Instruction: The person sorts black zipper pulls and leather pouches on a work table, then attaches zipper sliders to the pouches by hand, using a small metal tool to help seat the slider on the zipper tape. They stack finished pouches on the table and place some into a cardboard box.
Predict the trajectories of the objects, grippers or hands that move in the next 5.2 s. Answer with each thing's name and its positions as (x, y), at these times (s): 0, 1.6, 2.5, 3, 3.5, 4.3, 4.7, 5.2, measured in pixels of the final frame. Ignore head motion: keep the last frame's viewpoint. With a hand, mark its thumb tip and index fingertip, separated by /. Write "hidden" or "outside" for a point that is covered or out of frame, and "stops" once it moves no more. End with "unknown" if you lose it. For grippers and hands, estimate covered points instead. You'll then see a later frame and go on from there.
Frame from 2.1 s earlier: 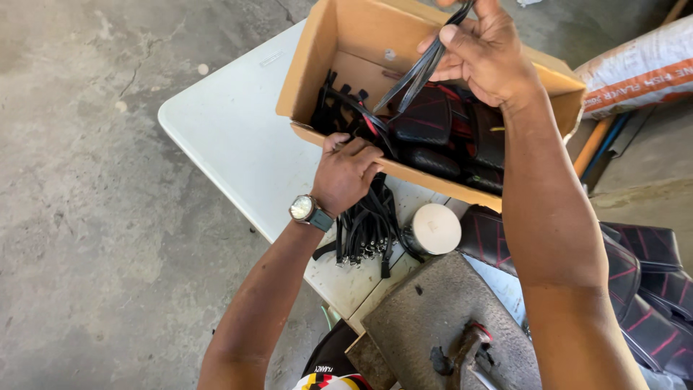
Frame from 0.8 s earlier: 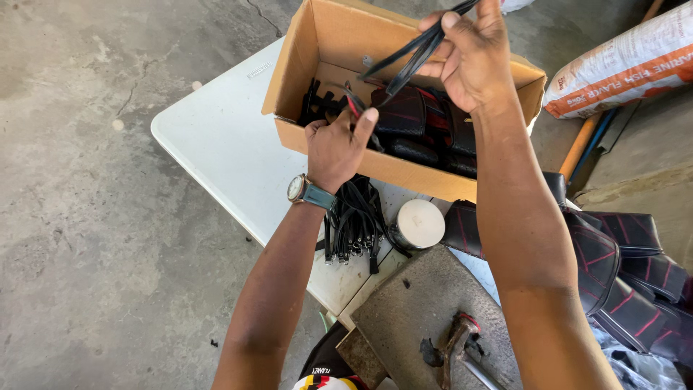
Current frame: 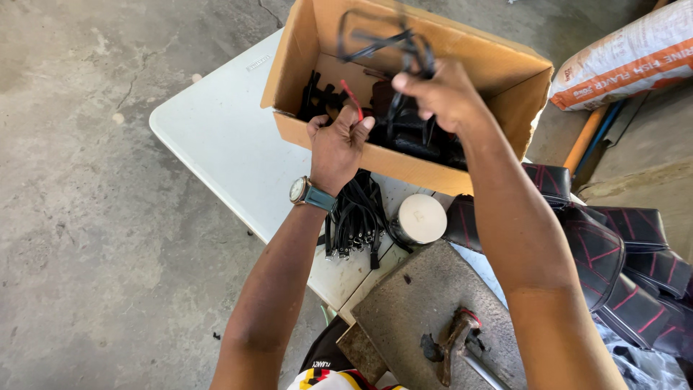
open cardboard box: (403, 92) (402, 131) (409, 125) (397, 145) (400, 133) (402, 133) (399, 121) (397, 138)
bunch of long black leather strips: (409, 60) (526, 151) hidden hidden (474, 124) (440, 118) stops
black wrist strap with metal clip: hidden hidden hidden hidden hidden (406, 192) (386, 204) (372, 219)
left hand: (370, 120)/(359, 128) (369, 149)/(369, 137) (361, 180)/(361, 170) (362, 175)/(362, 165) (368, 160)/(367, 150) (369, 153)/(368, 144) (369, 154)/(369, 145) (366, 162)/(367, 152)
right hand: (398, 79)/(412, 79) (603, 100)/(583, 105) (557, 138)/(575, 118) unknown

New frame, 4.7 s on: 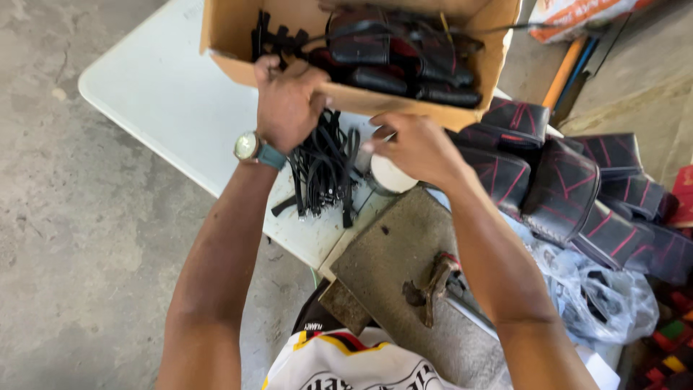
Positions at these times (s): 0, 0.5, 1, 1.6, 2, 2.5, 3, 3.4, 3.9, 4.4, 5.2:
open cardboard box: (357, 52) (358, 73) (368, 32) (380, 29) (375, 35) (376, 36) (377, 39) (367, 12) outside (366, 37) (380, 107)
bunch of long black leather strips: (406, 30) (406, 30) (395, 32) (401, 43) (401, 43) (401, 43) (401, 43) (401, 43) (401, 43) hidden hidden
black wrist strap with metal clip: (355, 152) (342, 170) stops
bunch of small black leather tabs: (279, 41) (279, 41) (279, 41) (266, 43) (267, 54) (255, 65) (259, 73) outside outside (533, 95) (568, 255)
left hand: (329, 96)/(327, 85) (327, 105)/(326, 93) (326, 117)/(325, 106) (322, 129)/(326, 119) (321, 129)/(328, 120) (318, 131)/(329, 123) (324, 127)/(328, 120) (330, 97)/(329, 88) (339, 46)/(335, 29) unknown
right hand: (370, 141)/(382, 123) (443, 78)/(443, 38) (391, 26)/outside (284, 38)/outside (271, 66)/(265, 24) (249, 81)/(255, 72) (271, 82)/(276, 80) outside outside (530, 48)/(513, 66) (578, 244)/(552, 230)

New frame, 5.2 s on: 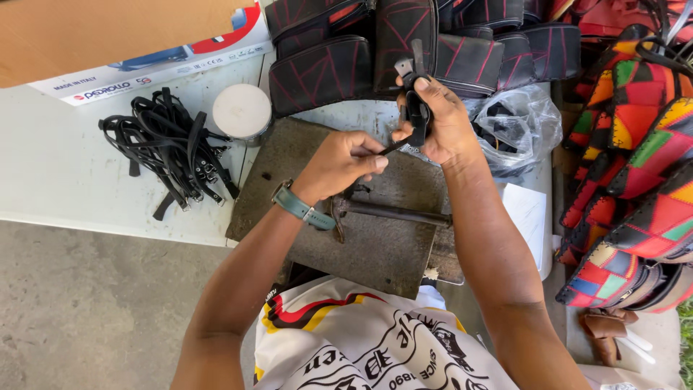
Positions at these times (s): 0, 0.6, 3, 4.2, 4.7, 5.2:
open cardboard box: (130, 43) (130, 43) hidden (123, 56) stops
bunch of small black leather tabs: (415, 95) (401, 134) (364, 142) stops
left hand: (382, 160)/(382, 155) (345, 141)/(348, 144) unknown
right hand: (422, 79)/(402, 81) (397, 127)/(398, 127) (396, 294)/(387, 253) (400, 287)/(385, 258) (404, 286)/(390, 257) (401, 291)/(398, 259)

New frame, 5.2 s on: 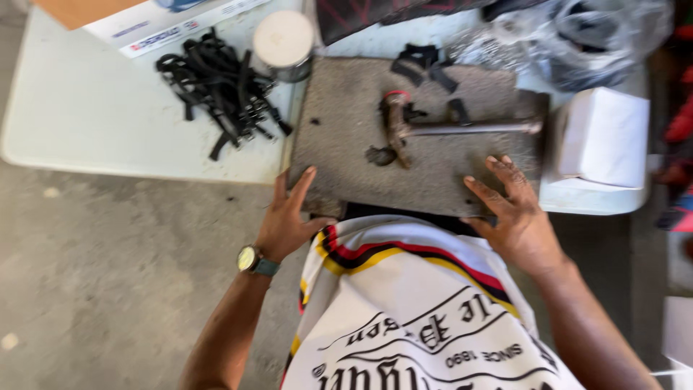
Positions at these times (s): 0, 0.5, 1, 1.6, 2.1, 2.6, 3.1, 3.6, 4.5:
black pouch with red stitching: outside outside outside outside outside outside outside outside (363, 152)
black pouch with red stitching: outside outside outside outside outside outside outside outside (542, 45)
left hand: (334, 226)/(310, 168) (336, 223)/(308, 171) (338, 222)/(310, 174) (352, 225)/(322, 185) (362, 158)/(328, 102) outside outside (332, 54)/(347, 27) (369, 125)/(344, 90)
right hand: (470, 222)/(468, 185) (490, 209)/(481, 176) (482, 207)/(478, 177) (503, 198)/(498, 177) (500, 205)/(496, 181) (488, 212)/(493, 180) outside outside (419, 129)/(421, 106)

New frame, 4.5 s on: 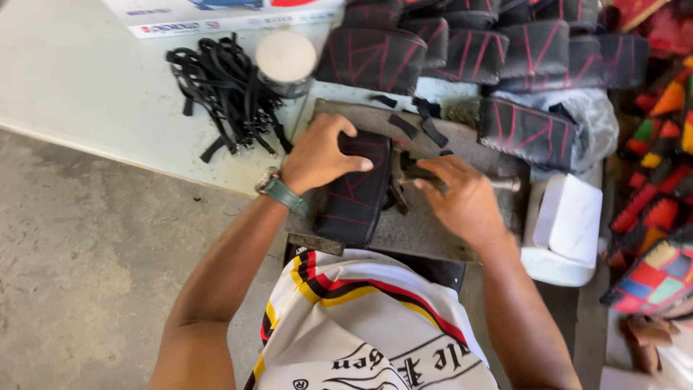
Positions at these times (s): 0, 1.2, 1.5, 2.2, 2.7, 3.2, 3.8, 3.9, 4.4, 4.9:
black pouch with red stitching: (355, 190) (390, 198) (397, 212) (411, 210) (388, 203) (371, 198) (369, 202) (371, 201) (376, 204) (377, 194)
black pouch with red stitching: (527, 132) (527, 132) (527, 132) (527, 132) (534, 136) (585, 105) (525, 240) (514, 233) (503, 186) (530, 166)
left hand: (367, 167)/(349, 128) (392, 188)/(380, 166) (395, 213)/(390, 189) (406, 225)/(409, 203) (376, 197)/(377, 174) (365, 193)/(361, 162) (361, 196)/(356, 166) (362, 197)/(359, 168) (365, 203)/(360, 174) (367, 185)/(370, 161)
right hand: (415, 182)/(421, 162) (381, 228)/(389, 179) (384, 249)/(392, 185) (425, 231)/(411, 197) (463, 138)/(502, 105) (588, 127)/(608, 101) (561, 259)/(561, 232) (557, 267)/(559, 239) (492, 236)/(516, 224) (515, 203)/(541, 196)

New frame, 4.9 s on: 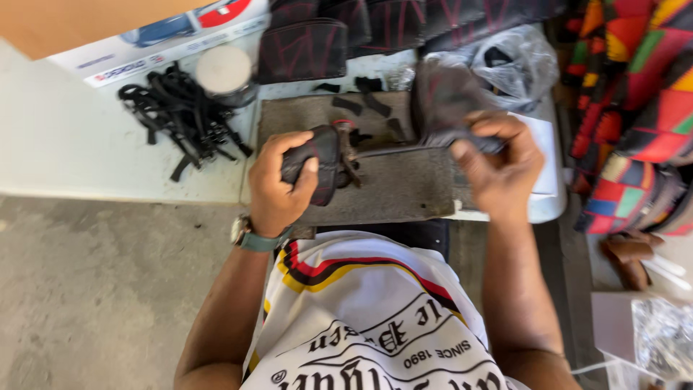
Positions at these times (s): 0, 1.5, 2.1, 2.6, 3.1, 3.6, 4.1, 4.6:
black pouch with red stitching: (311, 165) (304, 165) (308, 167) (303, 170) (303, 170) (305, 167) (299, 140) (297, 145)
black pouch with red stitching: (452, 105) (482, 66) stops
black pouch with red stitching: (303, 51) (303, 51) (303, 51) (303, 51) (359, 86) (415, 75) (404, 74) (404, 76)
left hand: (310, 161)/(303, 137) (304, 169)/(287, 149) (310, 178)/(290, 146) (310, 184)/(292, 161) (310, 186)/(292, 160) (311, 179)/(293, 148) (309, 154)/(289, 139) (308, 162)/(287, 135)
right hand: (453, 145)/(475, 132) (362, 237)/(346, 201) (333, 192)/(326, 171) (343, 66)/(364, 49) (409, 84)/(405, 69) (461, 93)/(453, 74) (450, 103)/(461, 80) (456, 99)/(463, 80)

